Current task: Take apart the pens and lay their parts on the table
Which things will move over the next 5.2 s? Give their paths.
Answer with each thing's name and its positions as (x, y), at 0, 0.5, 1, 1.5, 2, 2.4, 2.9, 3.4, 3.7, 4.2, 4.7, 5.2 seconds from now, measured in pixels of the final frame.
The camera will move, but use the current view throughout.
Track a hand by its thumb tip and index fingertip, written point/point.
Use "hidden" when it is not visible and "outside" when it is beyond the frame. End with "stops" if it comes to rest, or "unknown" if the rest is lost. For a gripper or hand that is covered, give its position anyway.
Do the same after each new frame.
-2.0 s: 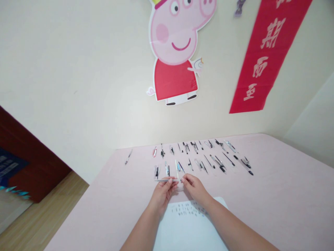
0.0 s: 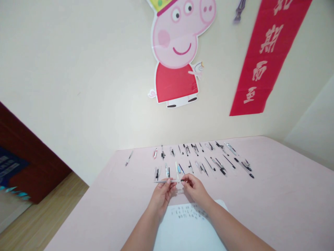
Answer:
clear pen cap with black clip: (183, 181) (183, 187) hidden hidden hidden hidden hidden hidden hidden hidden hidden hidden
left hand: (171, 180)/(171, 179) (168, 178)/(169, 178) (171, 180)/(171, 180) (171, 180)/(172, 181) (172, 182)/(173, 183) (172, 182)/(172, 185) (175, 186)/(176, 188) (174, 185)/(175, 181) (172, 183)/(172, 178) (173, 184)/(169, 178) (175, 185)/(175, 186) (172, 184)/(171, 188)
right hand: (183, 183)/(182, 182) (186, 187)/(182, 187) (182, 186)/(180, 183) (178, 187)/(179, 184) (177, 187)/(179, 186) (176, 190)/(178, 188) (177, 195)/(176, 194) (176, 196)/(177, 196) (176, 198)/(177, 197) (177, 199)/(176, 198) (177, 199)/(177, 199) (178, 189)/(175, 188)

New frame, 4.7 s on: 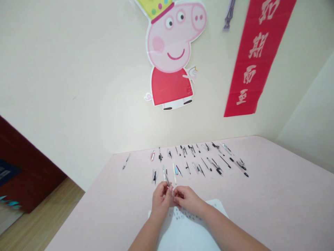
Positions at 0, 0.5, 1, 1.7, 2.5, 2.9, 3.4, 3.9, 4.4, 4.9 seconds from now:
clear pen barrel: (168, 182) (165, 181) (170, 184) (165, 181) (162, 182) (158, 180) (142, 180) (140, 180) (144, 181) (146, 181)
black ink refill: hidden hidden hidden hidden hidden (161, 185) (162, 187) (171, 184) (175, 189) (175, 188)
left hand: (172, 187)/(172, 187) (169, 186)/(168, 189) (173, 190)/(174, 193) (169, 186)/(170, 186) (167, 184)/(167, 187) (162, 181)/(163, 184) (146, 178)/(147, 180) (146, 179)/(147, 181) (149, 179)/(151, 182) (152, 179)/(153, 182)
right hand: (174, 200)/(174, 201) (175, 191)/(172, 190) (178, 187)/(174, 181) (179, 189)/(174, 187) (174, 202)/(167, 200) (173, 202)/(165, 199) (177, 195)/(170, 196) (183, 188)/(177, 186) (187, 188)/(184, 190) (185, 188)/(183, 190)

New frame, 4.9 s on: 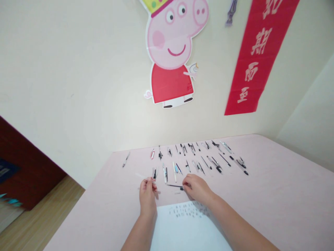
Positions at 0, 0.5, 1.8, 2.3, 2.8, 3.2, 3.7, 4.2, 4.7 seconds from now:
clear pen barrel: (146, 179) (167, 196) (174, 194) (179, 192) (180, 193) (160, 194) (140, 190) hidden hidden
black ink refill: (175, 186) (175, 186) (177, 190) (174, 190) (176, 193) (157, 194) (137, 188) hidden hidden
left hand: (152, 178)/(153, 181) (173, 196)/(172, 190) (176, 201)/(181, 194) (183, 201)/(187, 194) (177, 202)/(180, 197) (153, 205)/(161, 196) (137, 193)/(140, 192) (144, 177)/(146, 178) (144, 174)/(144, 174)
right hand: (185, 186)/(183, 188) (185, 189)/(180, 189) (182, 192)/(177, 193) (186, 182)/(181, 184) stops

